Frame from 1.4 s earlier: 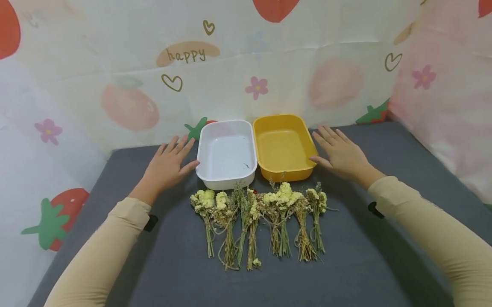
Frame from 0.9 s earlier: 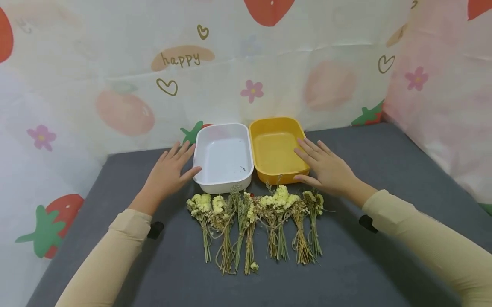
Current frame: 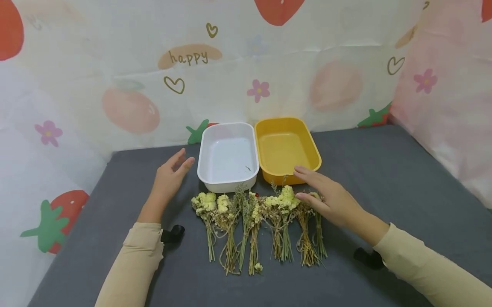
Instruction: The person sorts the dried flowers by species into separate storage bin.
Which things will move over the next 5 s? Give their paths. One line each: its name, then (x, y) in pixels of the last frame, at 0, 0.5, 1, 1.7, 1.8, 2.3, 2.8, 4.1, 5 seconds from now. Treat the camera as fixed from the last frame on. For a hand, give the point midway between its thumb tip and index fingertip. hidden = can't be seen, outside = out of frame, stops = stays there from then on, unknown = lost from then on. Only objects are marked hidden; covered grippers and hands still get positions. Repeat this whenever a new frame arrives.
left hand: (191, 153) (196, 159) (197, 163) (201, 166) stops
right hand: (289, 182) (289, 191) (289, 196) (288, 205) (287, 206) (283, 219) stops

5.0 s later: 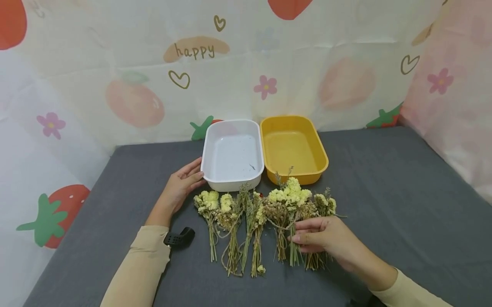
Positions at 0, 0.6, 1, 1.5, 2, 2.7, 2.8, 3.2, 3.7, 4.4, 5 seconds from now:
bunch of yellow dried flowers: (293, 216) (298, 202) (297, 190) (303, 178) (301, 164) (298, 136) (297, 134) (294, 123) (285, 123) (278, 140) (278, 149)
right hand: (285, 225) (292, 211) (292, 199) (298, 189) (297, 175) (293, 149) (291, 146) (287, 137) (279, 135) (272, 149) (272, 157)

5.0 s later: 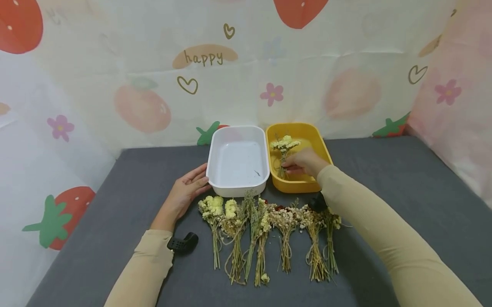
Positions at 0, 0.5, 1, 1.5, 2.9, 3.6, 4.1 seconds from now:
right hand: (277, 163) (278, 167) (278, 167) (280, 166) (305, 168) (323, 198) (332, 213)

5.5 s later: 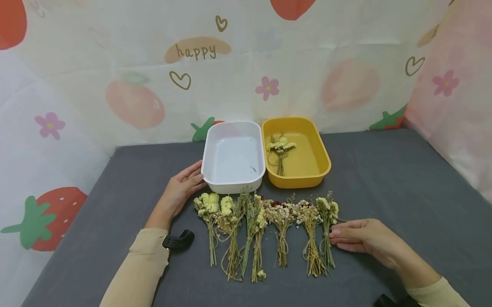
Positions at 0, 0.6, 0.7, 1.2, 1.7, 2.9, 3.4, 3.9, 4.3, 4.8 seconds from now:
slim bunch of yellow dried flowers: (327, 229) (323, 231) (323, 230) (321, 226) (320, 226) (325, 220) (332, 216) (328, 205) (319, 189) (307, 162)
right hand: (322, 227) (321, 225) (320, 225) (318, 220) (320, 219) (321, 213) (327, 210) (322, 198) (314, 183) (301, 160)

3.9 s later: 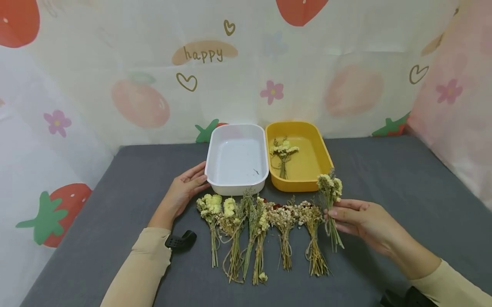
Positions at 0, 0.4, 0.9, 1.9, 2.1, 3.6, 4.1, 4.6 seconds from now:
slim bunch of yellow dried flowers: (331, 209) (322, 193) (311, 165) (285, 150) (283, 152) (278, 161) stops
right hand: (325, 202) (317, 186) (305, 163) (282, 149) (279, 152) (276, 158) (284, 162) (298, 184)

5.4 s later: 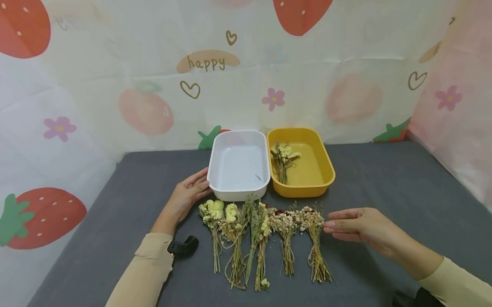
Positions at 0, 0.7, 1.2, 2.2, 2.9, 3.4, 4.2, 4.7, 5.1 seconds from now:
bunch of small pinkish-white dried flowers: (315, 244) (315, 244) (312, 242) (304, 232) (307, 230) (318, 238) (312, 220) (289, 192) (272, 176)
right hand: (318, 216) (317, 232) (310, 228) (303, 219) (302, 221) (313, 226) (307, 208) (285, 183) (269, 169)

